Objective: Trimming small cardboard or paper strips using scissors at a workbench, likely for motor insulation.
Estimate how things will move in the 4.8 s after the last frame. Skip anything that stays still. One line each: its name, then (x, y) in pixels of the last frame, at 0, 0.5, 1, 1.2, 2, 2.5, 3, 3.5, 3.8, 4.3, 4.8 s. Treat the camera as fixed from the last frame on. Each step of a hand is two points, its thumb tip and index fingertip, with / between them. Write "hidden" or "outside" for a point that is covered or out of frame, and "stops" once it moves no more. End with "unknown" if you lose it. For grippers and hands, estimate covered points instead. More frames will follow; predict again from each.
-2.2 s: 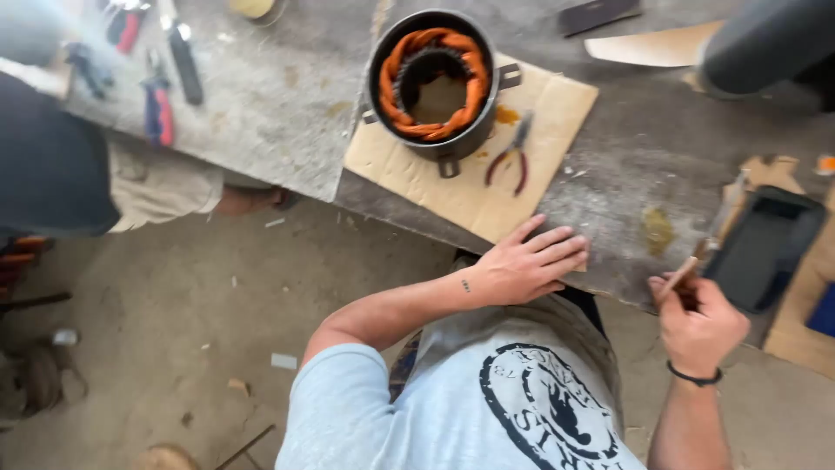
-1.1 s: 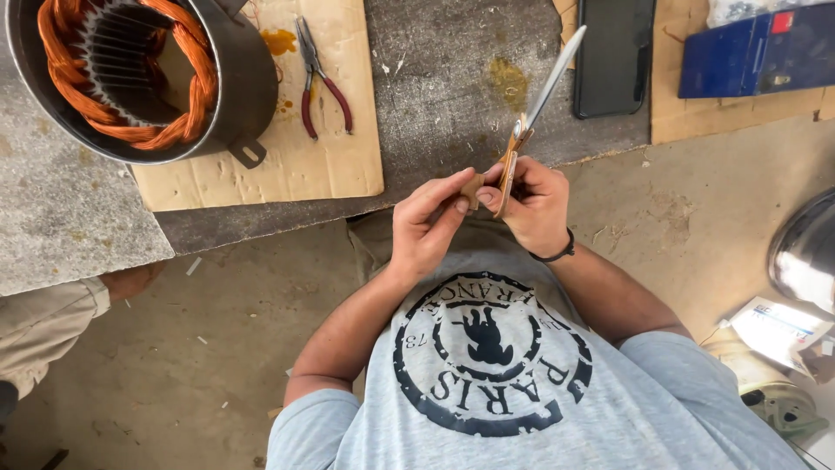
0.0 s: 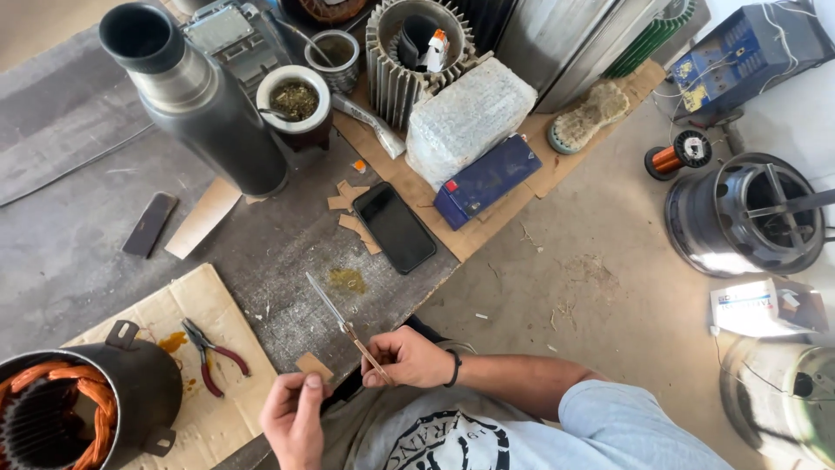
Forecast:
metal scissors with copper-colored handles: (346, 328) (352, 373) (348, 376) (349, 376) (354, 372) stops
small brown cardboard piece: (313, 369) (305, 350) (307, 357) (306, 361) (308, 359) (308, 361) (311, 363) (311, 365) (311, 364) (310, 369) (313, 373)
left hand: (316, 378)/(319, 383) (308, 361)/(311, 362) (311, 369)/(311, 374) (309, 371)/(310, 375) (310, 369)/(312, 375) (310, 371)/(312, 377) (314, 373)/(318, 382) (313, 374)/(322, 381) (314, 371)/(324, 379) (315, 377)/(328, 390) (319, 377)/(337, 390)
right hand: (364, 382)/(367, 372) (379, 433)/(373, 404) (376, 431)/(382, 408) (376, 433)/(384, 409) (381, 431)/(386, 405) (380, 431)/(390, 404) (384, 422)/(382, 406) (385, 421)/(381, 405) (387, 418)/(378, 407) (388, 422)/(377, 408) (390, 425)/(380, 408)

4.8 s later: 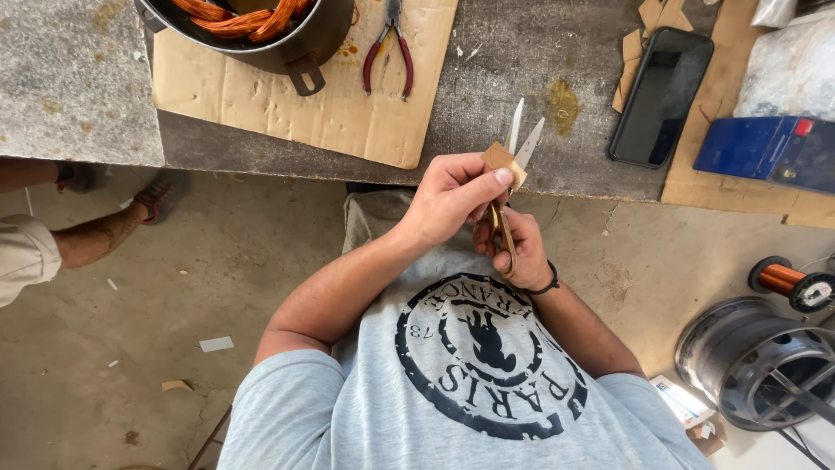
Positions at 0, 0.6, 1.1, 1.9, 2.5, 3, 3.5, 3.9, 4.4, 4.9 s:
metal scissors with copper-colored handles: (504, 191) (516, 180) (478, 214) (475, 219) (476, 218) (477, 215) (477, 213) (536, 172) (548, 181) (559, 170)
small brown cardboard piece: (504, 163) (498, 177) (465, 186) (466, 187) (468, 186) (465, 186) (464, 186) (486, 237) (493, 220) (497, 186)
left hand: (508, 174)/(505, 199) (517, 188)/(497, 217) (460, 196)/(427, 209) (459, 198)/(429, 211) (460, 199)/(432, 214) (462, 199)/(435, 213) (462, 198)/(434, 211) (481, 245)/(451, 250) (487, 221)/(483, 218) (498, 194)/(486, 200)
right hand: (497, 266)/(479, 240) (505, 255)/(487, 230) (486, 281)/(474, 255) (481, 284)/(469, 252) (482, 284)/(469, 250) (474, 279)/(471, 252) (468, 272)/(469, 250) (487, 231)/(497, 217) (492, 222)/(505, 216) (502, 216)/(513, 208)

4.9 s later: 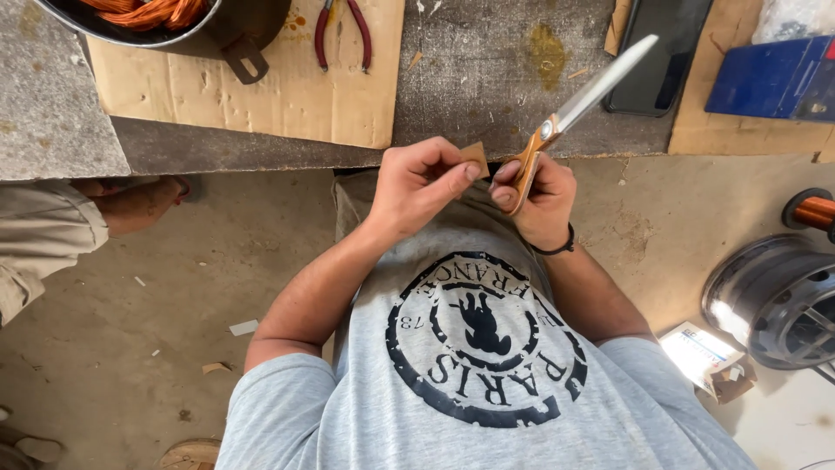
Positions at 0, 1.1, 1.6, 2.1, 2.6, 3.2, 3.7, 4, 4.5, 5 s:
metal scissors with copper-colored handles: (547, 131) (476, 170) (476, 173) (477, 171) (474, 173) (471, 172) (467, 173) (468, 172) (466, 174) (462, 178)
small brown cardboard piece: (475, 158) (460, 122) (457, 122) (452, 119) (448, 118) (440, 129) (440, 130) (440, 129) (435, 135) (426, 138)
left hand: (476, 167)/(465, 175) (467, 128)/(460, 141) (465, 132)/(459, 147) (462, 131)/(457, 148) (453, 134)/(444, 151) (442, 142)/(436, 154) (444, 142)/(435, 153) (444, 142)/(435, 153) (435, 147)/(425, 160) (428, 154)/(414, 164)
right hand: (487, 189)/(500, 177) (468, 246)/(460, 206) (466, 244)/(462, 211) (465, 242)/(466, 214) (463, 242)/(467, 217) (463, 236)/(467, 219) (467, 244)/(464, 218) (465, 243)/(465, 216) stops

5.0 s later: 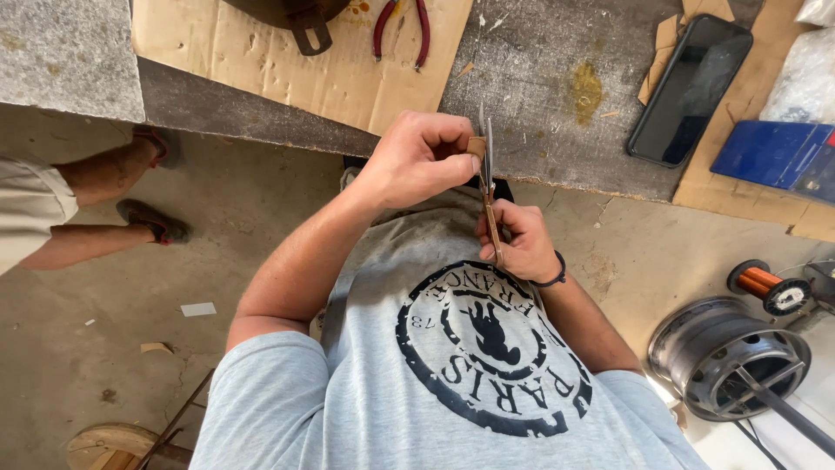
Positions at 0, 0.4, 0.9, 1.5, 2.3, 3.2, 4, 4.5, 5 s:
metal scissors with copper-colored handles: (488, 192) (486, 193) (483, 194) (484, 206) (487, 209) (488, 207) (615, 170) (725, 138) (688, 127)
small brown cardboard piece: (476, 148) (477, 144) (472, 146) (457, 161) (435, 174) (433, 160) hidden hidden outside
left hand: (474, 163)/(460, 170) (485, 149)/(465, 169) (473, 153)/(457, 168) (455, 173)/(420, 174) (433, 178)/(411, 184) (427, 168)/(400, 164) (639, 31)/(646, 27) outside outside
right hand: (476, 254)/(480, 234) (475, 255)/(476, 234) (475, 257)/(474, 238) (479, 264)/(486, 248) (484, 267)/(491, 252) (486, 267)/(492, 256) (583, 221)/(574, 215) (664, 168)/(663, 169) (632, 164)/(644, 173)

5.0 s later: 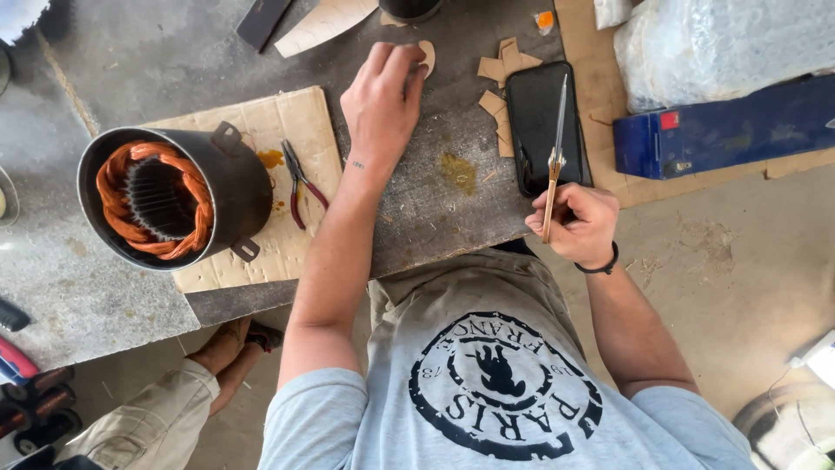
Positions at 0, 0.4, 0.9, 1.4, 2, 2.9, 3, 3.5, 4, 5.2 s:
metal scissors with copper-colored handles: (556, 159) (553, 165) (566, 157) (561, 158) (556, 161) (583, 176) (608, 177) (566, 163) (457, 238) (530, 210)
small brown cardboard piece: (425, 57) (466, 115) (507, 170) (507, 174) stops
small brown cardboard piece: (492, 103) (492, 103) (492, 103) (492, 103) (492, 106) (441, 160) (436, 170) (413, 219) (437, 280) (461, 259)
left hand: (421, 62)/(419, 61) (457, 134)/(461, 122) (490, 188)/(499, 178) (493, 181)/(504, 169) (492, 140)/(495, 121) (422, 169)/(433, 153) (411, 185)/(421, 179) (414, 212)/(417, 211) (440, 294)/(440, 292) (457, 298)/(454, 271)
right hand: (526, 209)/(541, 211) (524, 214)/(537, 209) (531, 207)/(541, 205) (523, 208)/(536, 204) (518, 214)/(534, 207) (534, 229)/(543, 200) (552, 238)/(564, 184) (516, 217)/(540, 190) (441, 281)/(450, 271) (495, 239)/(504, 246)

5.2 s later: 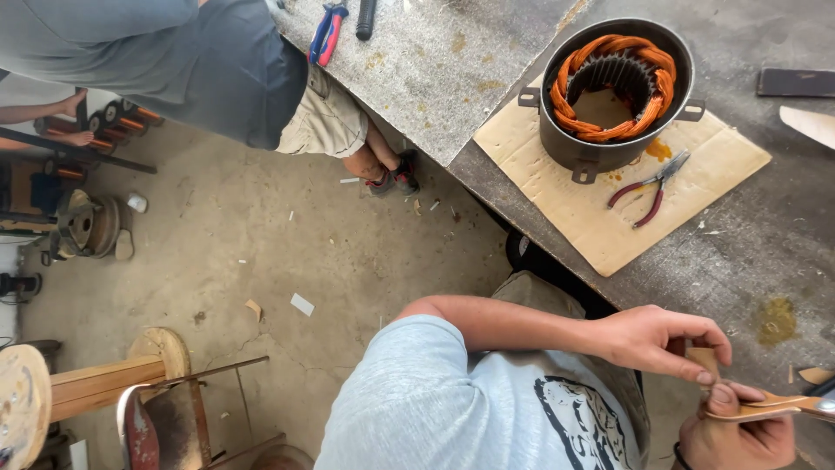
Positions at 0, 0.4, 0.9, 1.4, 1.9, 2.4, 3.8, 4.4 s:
metal scissors with copper-colored handles: (806, 406) (817, 399) (667, 353) (652, 340) (649, 341) (651, 340) (644, 332) (656, 333)
small brown cardboard piece: (702, 362) (700, 360) (703, 308) (681, 296) (674, 294) (677, 293) (667, 275) (671, 283)
left hand: (708, 382)/(723, 365) (700, 370)/(691, 369) (690, 301)/(691, 315) (681, 303)/(684, 306) (672, 302)/(675, 305) (675, 300)/(680, 304) (659, 281)/(646, 283) (669, 278)/(653, 288)
right hand: (726, 383)/(729, 396) (720, 380)/(724, 386) (626, 387)/(631, 359) (611, 385)/(617, 360) (610, 382)/(613, 361) (608, 378)/(614, 365) (607, 372)/(609, 369) (619, 378)/(619, 372)

